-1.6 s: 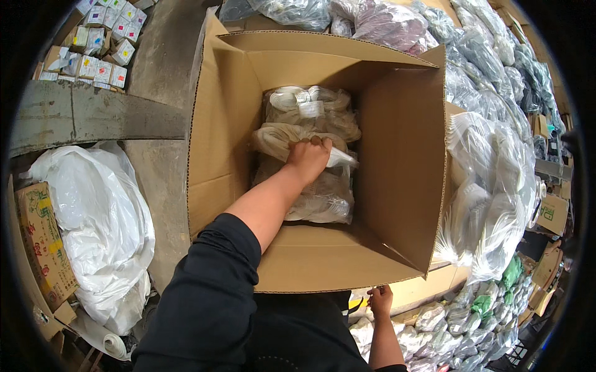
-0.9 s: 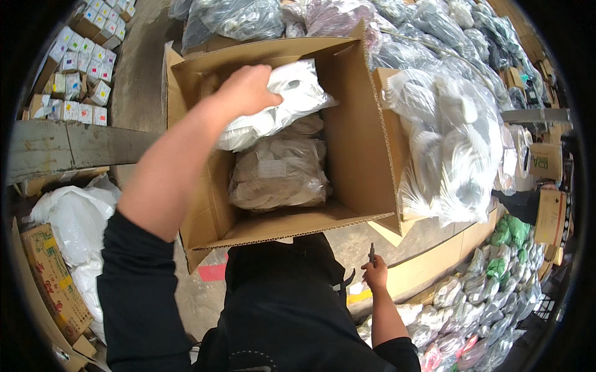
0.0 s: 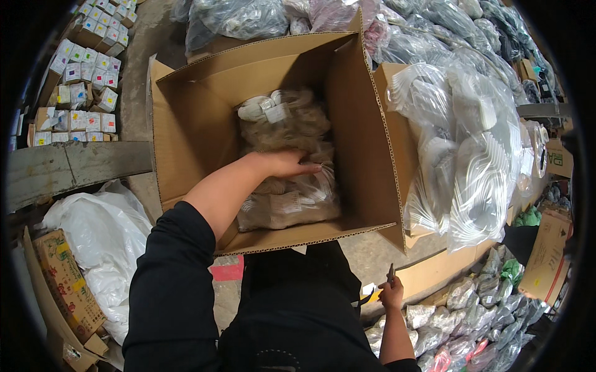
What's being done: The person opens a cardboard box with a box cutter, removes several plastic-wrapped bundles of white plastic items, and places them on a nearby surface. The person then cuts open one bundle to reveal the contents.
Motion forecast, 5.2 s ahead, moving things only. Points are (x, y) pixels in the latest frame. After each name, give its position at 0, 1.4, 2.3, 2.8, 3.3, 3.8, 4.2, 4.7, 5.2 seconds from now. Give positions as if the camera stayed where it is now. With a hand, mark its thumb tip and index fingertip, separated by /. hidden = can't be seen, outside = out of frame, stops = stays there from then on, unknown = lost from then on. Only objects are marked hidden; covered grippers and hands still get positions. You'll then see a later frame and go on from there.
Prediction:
box cutter: (391, 274) hidden hidden hidden hidden hidden (381, 280) (377, 254) (387, 245)
bagged bundle of white plastic items: (282, 117) (284, 119) (283, 117) (283, 116) (283, 115) (283, 114) (280, 108) (268, 110) (148, 151)
left hand: (318, 171)/(305, 156) (261, 134)/(247, 138) (267, 130)/(261, 141) (267, 134)/(257, 137) (275, 124)/(261, 130) (271, 115)/(269, 117) (265, 93)/(265, 99) (208, 102)/(218, 111) (42, 135)/(67, 125)
right hand: (385, 285)/(386, 277) (385, 287)/(383, 289) (383, 287)/(380, 286) (383, 286)/(380, 285) (384, 289)/(384, 286) (381, 293)/(387, 281) (376, 290)/(377, 282) (374, 265)/(373, 258) (384, 255)/(384, 247)

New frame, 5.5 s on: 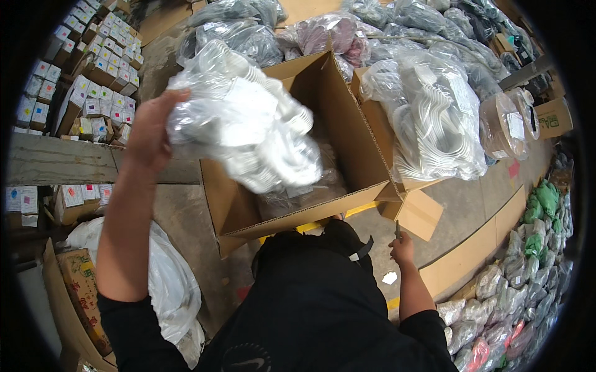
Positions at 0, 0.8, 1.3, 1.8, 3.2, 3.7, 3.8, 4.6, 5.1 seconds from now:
box cutter: (398, 232) (401, 248) (409, 270) (412, 270) (309, 128) (301, 114) (299, 111) (291, 97) (470, 68)
bagged bundle of white plastic items: (305, 195) (305, 195) (305, 195) (305, 195) (305, 195) (303, 178) (305, 179) (283, 128) (280, 130)
bagged bundle of white plastic items: (244, 119) (284, 114) (278, 135) (281, 137) hidden (193, 293) (204, 300) (215, 296) (222, 275)
left hand: (179, 92)/(192, 97) (256, 121)/(260, 121) (266, 140)/(250, 134) (285, 125)/(270, 139) unknown
right hand: (395, 242)/(396, 235) (399, 258)/(398, 252) (407, 278)/(405, 273) (409, 279)/(408, 274) (317, 151)/(312, 143) (317, 162)/(310, 142) (318, 169)/(316, 153) (298, 112)/(289, 97) (440, 77)/(454, 80)

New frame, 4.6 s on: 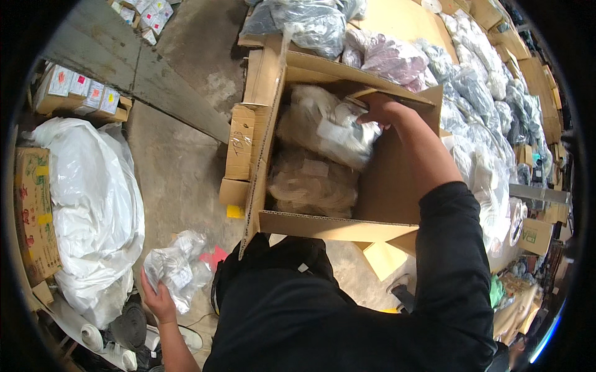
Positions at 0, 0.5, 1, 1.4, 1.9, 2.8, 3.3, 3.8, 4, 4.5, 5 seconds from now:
box cutter: (359, 105) (524, 201) (499, 213) (507, 210) hidden (389, 97) (489, 220) (521, 197) (560, 180) (518, 120) (416, 85)
bagged bundle of white plastic items: (177, 270) (191, 246) (185, 208) (188, 223) (193, 234) (190, 250) (186, 234) (190, 228) (195, 234) (198, 248) (198, 251)
bagged bundle of white plastic items: (482, 191) (482, 191) (459, 194) (463, 197) (529, 172) (322, 130) stops
bagged bundle of white plastic items: hidden hidden hidden hidden (476, 197) (476, 197) (458, 198) (472, 199) (505, 195) (403, 137) (337, 124)
left hand: (158, 284)/(141, 266) (173, 251)/(166, 229) (167, 212)/(162, 186) (172, 221)/(159, 203) (174, 241)/(162, 221) (174, 257)/(162, 241) (165, 237)/(154, 218) (167, 231)/(154, 212) (174, 240)/(161, 222) (181, 255)/(167, 239) (185, 259)/(169, 245)
right hand: (359, 124)/(355, 103) (505, 194)/(508, 199) (497, 208)/(486, 219) (499, 204)/(495, 212) (561, 169)/(560, 168) (398, 111)/(404, 105) (480, 215)/(479, 219) (506, 198)/(515, 193) (542, 192)/(552, 175) (494, 151)/(501, 92) (410, 95)/(420, 80)

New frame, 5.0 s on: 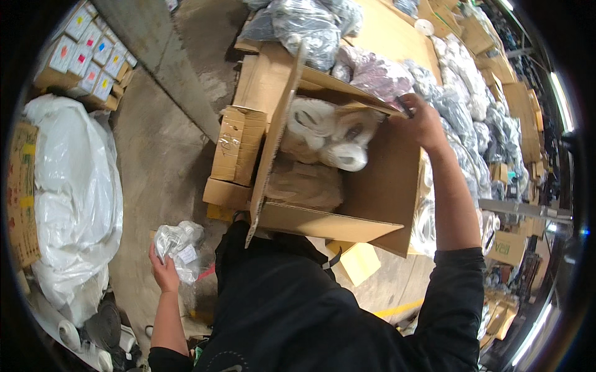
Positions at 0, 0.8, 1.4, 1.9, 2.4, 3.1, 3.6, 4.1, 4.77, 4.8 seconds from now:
box cutter: (404, 107) (452, 226) (536, 191) (391, 151) (371, 119) (435, 233) (450, 228) (461, 224) (466, 252) (466, 253)
bagged bundle of white plastic items: (181, 250) (176, 227) (189, 235) (181, 248) (166, 244) (519, 163) (463, 225) (430, 214) (438, 222) (439, 222)
bagged bundle of white plastic items: (426, 209) (425, 217) (491, 194) (355, 152) (324, 150) hidden hidden hidden hidden hidden
left hand: (167, 258)/(152, 242) (156, 226)/(147, 204) (174, 239)/(165, 218) (169, 254)/(156, 236) (139, 254)/(125, 229) unknown
right hand: (397, 116)/(407, 103) (443, 230)/(443, 236) (520, 192)/(524, 172) (402, 158)/(389, 136) (375, 129)/(379, 118) (430, 231)/(425, 224) (456, 264)/(439, 255) (460, 222)/(447, 226) (459, 249)/(458, 245) (459, 249)/(458, 245)

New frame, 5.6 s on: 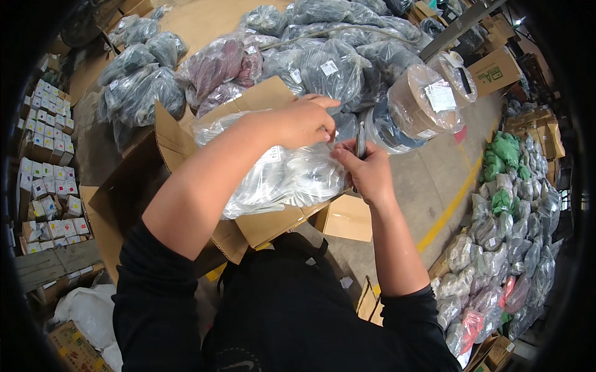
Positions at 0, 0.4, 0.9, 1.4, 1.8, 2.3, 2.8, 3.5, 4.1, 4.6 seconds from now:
box cutter: (361, 141) (363, 145) (361, 155) (374, 180) (363, 203) (346, 166) (329, 165) (310, 173) (311, 178) (331, 191)
bagged bundle of white plastic items: (275, 167) (278, 167) (276, 166) (271, 160) (273, 160) (267, 165) (259, 169) (255, 171) (255, 169) (268, 169)
left hand: (324, 133)/(326, 133) (324, 132)/(322, 133) (290, 126)/(290, 121) (311, 197)/(307, 186) (336, 217)/(321, 189) (304, 213)/(305, 205) (300, 211)/(298, 204) (316, 225)/(315, 211) (310, 222)/(313, 215) (303, 221)/(308, 215)
right hand: (337, 150)/(338, 153) (338, 147)/(340, 150) (342, 157)/(337, 149) (345, 181)/(341, 171) (346, 203)/(326, 201) (359, 180)/(347, 159) (354, 167)/(341, 154) (336, 164)/(333, 162) (345, 169)/(342, 169) (357, 178)/(353, 179)

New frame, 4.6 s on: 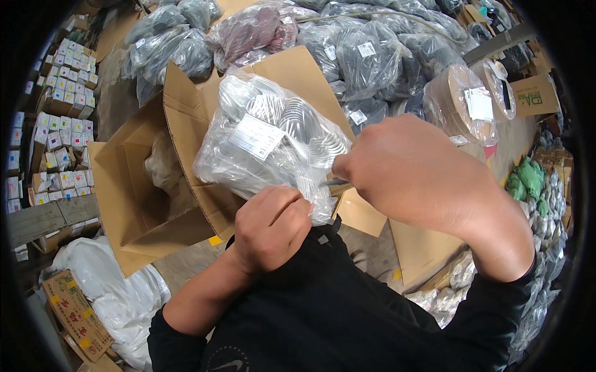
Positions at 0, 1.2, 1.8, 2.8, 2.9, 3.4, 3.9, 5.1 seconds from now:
box cutter: (337, 182) (342, 165) (324, 202) (343, 164) (309, 166) (320, 169) (341, 177) (323, 182)
bagged bundle of white plastic items: (271, 144) (273, 145) (276, 146) (270, 149) (269, 148) (260, 148) (262, 152) (265, 149)
left hand: (301, 209)/(307, 205) (277, 185)/(279, 168) (263, 189)/(269, 176) (249, 182)/(254, 173) (249, 187)/(257, 172) (250, 193)/(253, 182) (259, 219)/(259, 197) (287, 202)/(276, 197)
right hand: (371, 173)/(366, 173) (365, 184)/(362, 169) (338, 223)/(336, 198) (329, 177)/(329, 166) (305, 176)/(311, 165) (299, 182)/(309, 173) (315, 180)/(324, 174) (325, 200)/(331, 194)

